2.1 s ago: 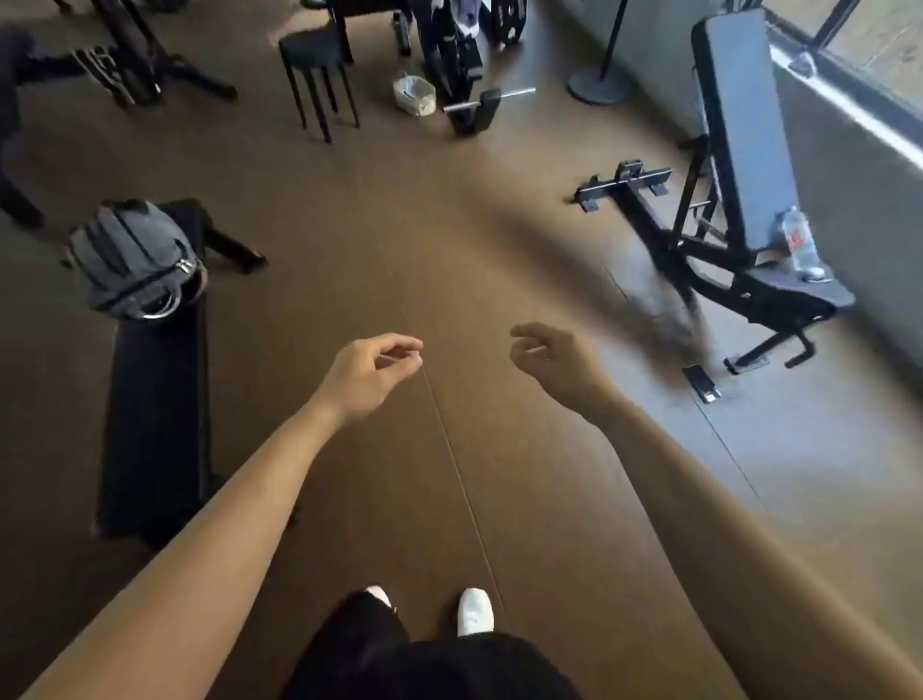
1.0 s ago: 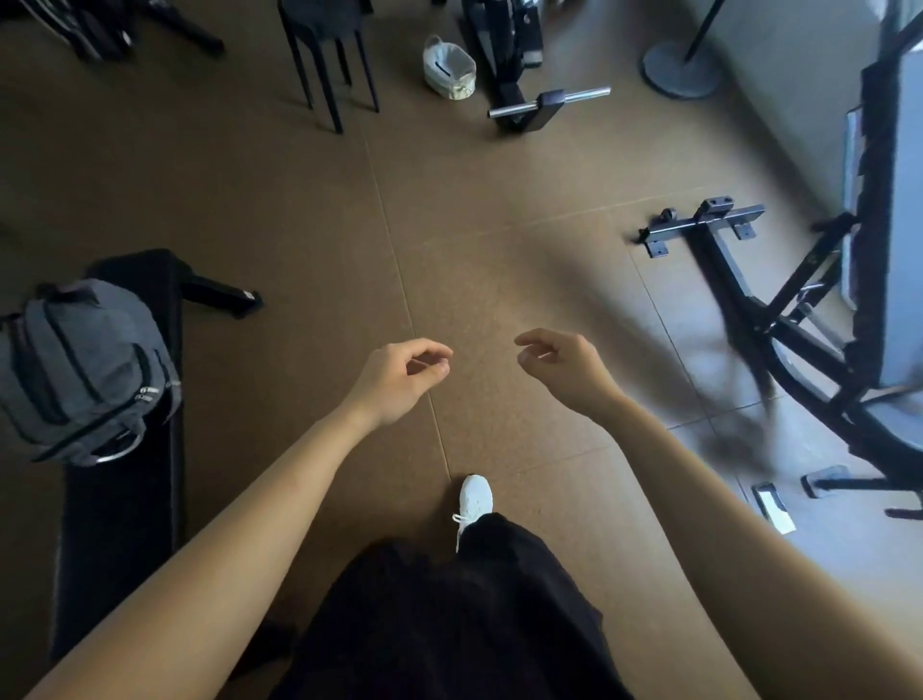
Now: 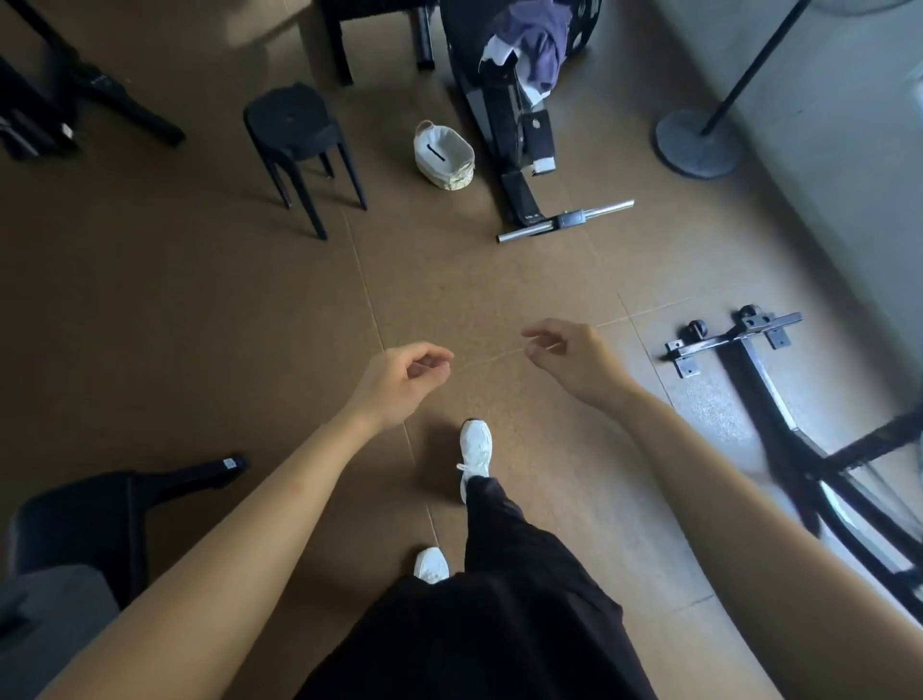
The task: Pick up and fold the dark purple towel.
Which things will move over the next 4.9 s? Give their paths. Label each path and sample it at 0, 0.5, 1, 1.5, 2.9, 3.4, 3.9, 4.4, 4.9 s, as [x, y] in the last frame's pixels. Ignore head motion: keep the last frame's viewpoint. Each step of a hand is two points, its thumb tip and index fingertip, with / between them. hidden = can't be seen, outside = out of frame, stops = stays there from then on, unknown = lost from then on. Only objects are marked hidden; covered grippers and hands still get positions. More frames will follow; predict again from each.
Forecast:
dark purple towel: [535, 36] [535, 36] [535, 36] [535, 36] [533, 21] [519, 3] outside outside [403, 44]
left hand: [446, 368]/[451, 361] [439, 185]/[445, 181] [386, 31]/[391, 36] outside [494, 7]/[496, 6] outside outside outside [405, 13]/[405, 9]
right hand: [531, 348]/[525, 337] [498, 169]/[492, 164] [443, 39]/[440, 40] outside [490, 13]/[504, 17] [508, 4]/[511, 6] outside outside [413, 27]/[422, 17]

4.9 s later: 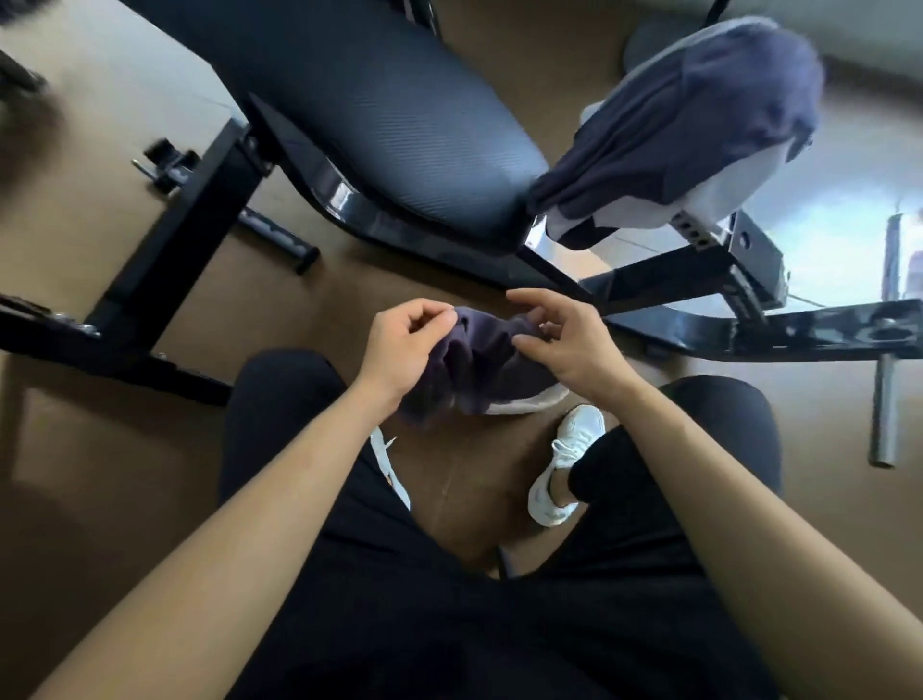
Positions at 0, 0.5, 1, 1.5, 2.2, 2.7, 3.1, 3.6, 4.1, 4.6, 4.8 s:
dark purple towel: [473, 364] [490, 425] [505, 372] [503, 367] [489, 418] [487, 414] [486, 401] [450, 398] [437, 368] [453, 344] [459, 339]
left hand: [447, 318]/[454, 318] [518, 433]/[527, 423] [448, 412]/[447, 411] [497, 368]/[501, 347] [485, 393]/[502, 374] [485, 406]/[486, 383] [478, 385]/[473, 373] [470, 377]/[469, 363] [390, 312]/[385, 301] [342, 307]/[339, 293] [349, 306]/[346, 278]
right hand: [518, 341]/[508, 298] [535, 428]/[528, 419] [587, 355]/[585, 350] [548, 399]/[541, 351] [509, 396]/[515, 358] [519, 396]/[527, 397] [508, 409]/[514, 387] [476, 410]/[492, 382] [509, 387]/[502, 362] [563, 377]/[567, 371] [581, 346]/[580, 341]

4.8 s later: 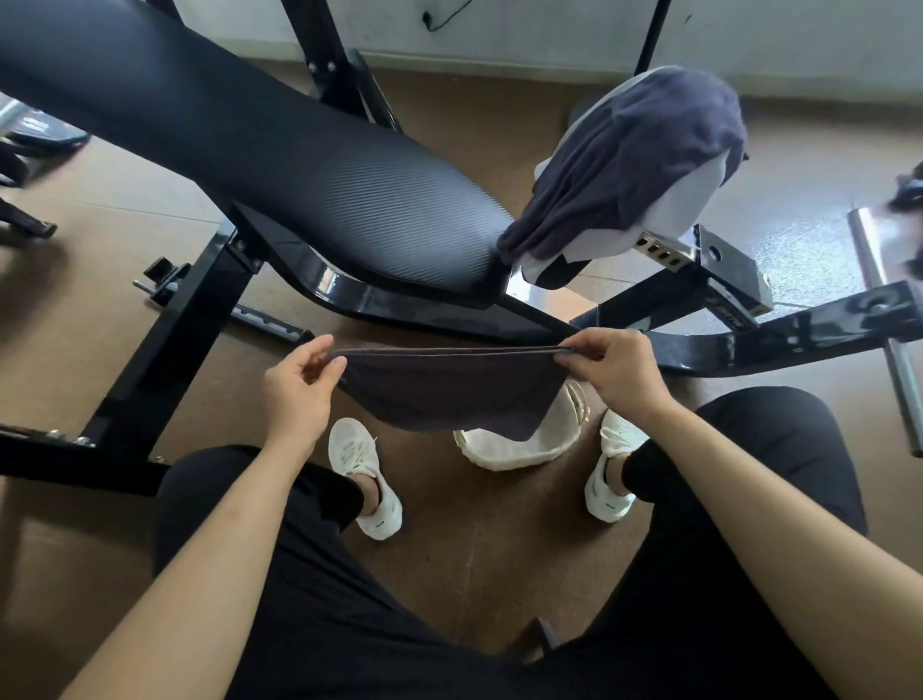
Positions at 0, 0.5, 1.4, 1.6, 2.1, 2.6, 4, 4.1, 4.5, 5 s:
dark purple towel: [454, 390] [472, 382] [492, 399] [483, 399] [494, 395] [501, 409] [504, 417] [507, 399] [531, 395] [543, 370]
left hand: [340, 360]/[335, 336] [365, 363]/[366, 359] [480, 381]/[479, 368] [477, 379]/[476, 364] [472, 390]/[489, 361] [465, 412]/[465, 389] [480, 415]/[480, 394] [481, 415]/[479, 395] [485, 435]/[494, 366] [470, 436]/[481, 381]
right hand: [559, 357]/[557, 353] [568, 335]/[568, 336] [501, 378]/[496, 365] [494, 376]/[489, 363] [501, 373]/[502, 360] [528, 376]/[521, 366] [519, 402]/[489, 358] [530, 388]/[504, 336] [592, 351]/[580, 298] [627, 332]/[631, 282]

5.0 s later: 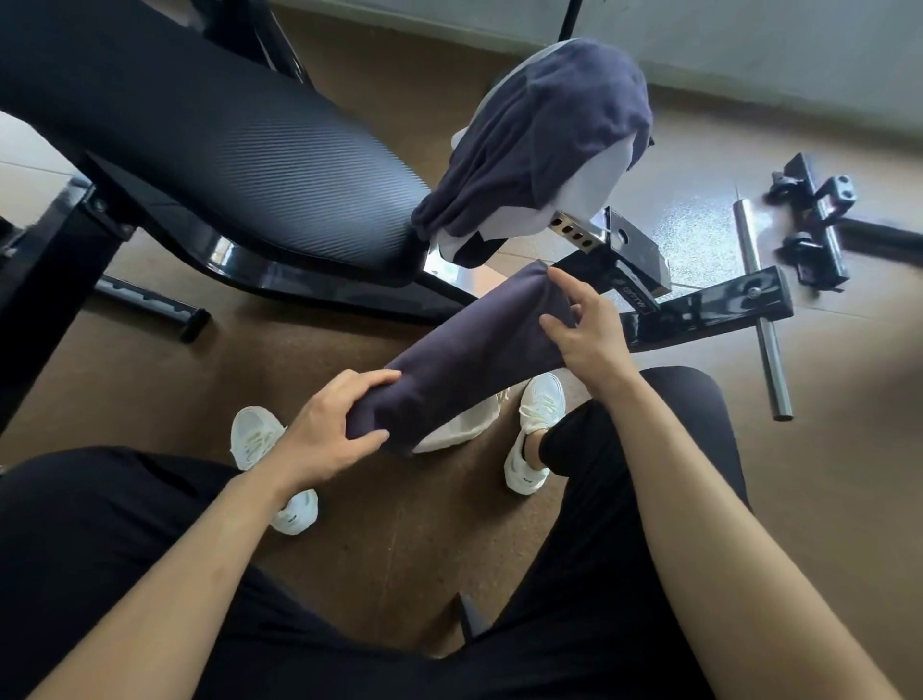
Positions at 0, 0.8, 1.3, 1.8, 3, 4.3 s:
dark purple towel: [461, 358] [408, 388] [399, 395] [405, 402] [399, 419] [416, 374]
left hand: [384, 431]/[396, 371] [379, 385]/[381, 353] [383, 391]/[388, 349] [394, 380]/[386, 349] [378, 370]/[368, 353] [393, 414]/[389, 350]
right hand: [545, 318]/[549, 267] [451, 398]/[424, 350] [410, 405]/[402, 370] [396, 402]/[414, 349] [424, 399]/[411, 343] [462, 372]/[442, 333]

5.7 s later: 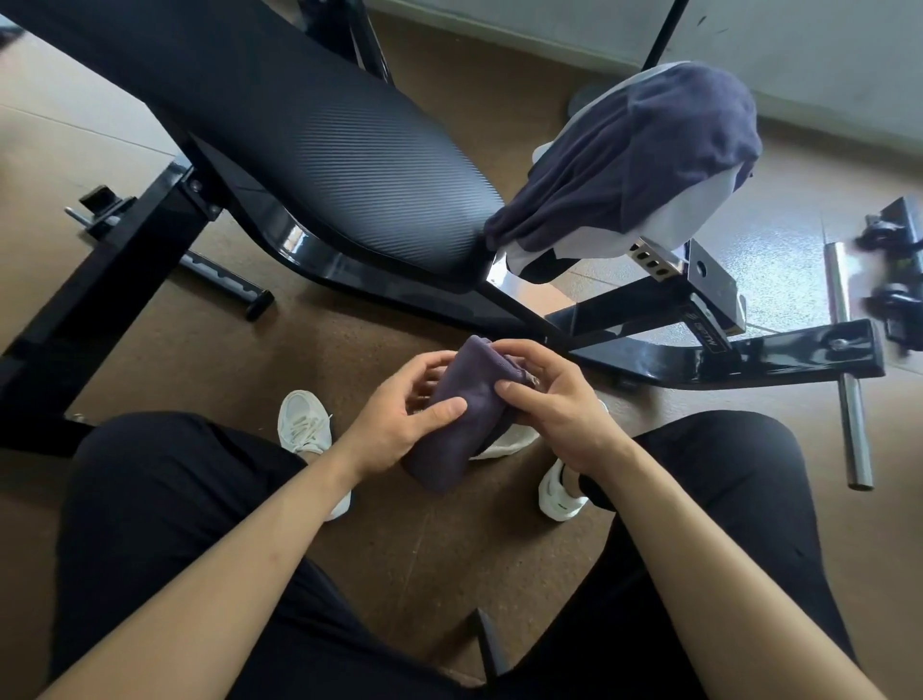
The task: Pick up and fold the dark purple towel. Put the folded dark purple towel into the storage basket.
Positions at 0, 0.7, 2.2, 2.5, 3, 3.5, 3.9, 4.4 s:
dark purple towel: [464, 413] [464, 418] [444, 385] [440, 397] [443, 398] [437, 404] [451, 402] [451, 402]
left hand: [466, 405]/[461, 358] [450, 446]/[442, 409] [427, 409]/[424, 383] [421, 409]/[418, 383] [425, 410]/[423, 383] [421, 414]/[418, 388] [418, 413]/[420, 404] [473, 305]/[478, 293]
right hand: [498, 385]/[488, 347] [504, 401]/[506, 370] [447, 416]/[453, 376] [439, 429]/[445, 386] [449, 433]/[441, 398] [442, 437]/[429, 406] [450, 412]/[449, 414] [530, 260]/[533, 251]

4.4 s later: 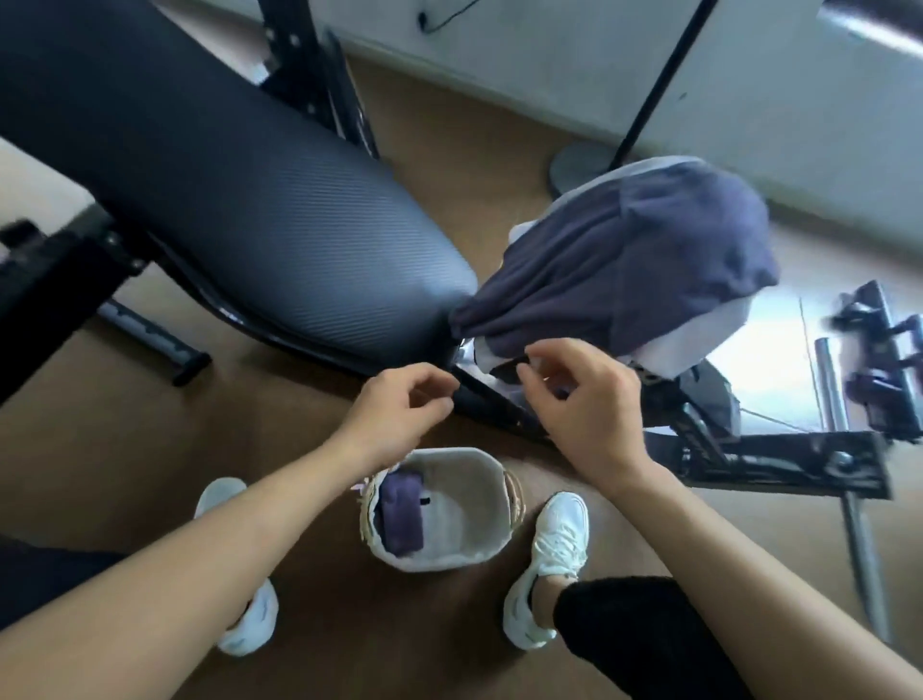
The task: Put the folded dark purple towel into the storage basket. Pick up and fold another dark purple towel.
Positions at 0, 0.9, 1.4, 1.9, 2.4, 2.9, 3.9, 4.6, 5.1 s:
dark purple towel: [635, 263] [614, 239] [525, 238] [424, 334] [398, 432] [415, 453] [421, 494] [414, 490] [435, 477]
left hand: [447, 405]/[456, 389] [679, 203]/[670, 204] [800, 66]/[883, 43] [459, 313]/[450, 307] [308, 531]/[298, 543] [284, 550]/[278, 558] [365, 582]/[362, 574] [401, 595]/[415, 574] [340, 567]/[346, 551]
right hand: [527, 366]/[532, 355] [773, 261]/[790, 234] [798, 139]/[811, 23] [548, 307]/[585, 319] [522, 498]/[526, 516] [582, 480]/[584, 483] [477, 532]/[484, 534] [419, 617]/[421, 527] [473, 548]/[476, 542]

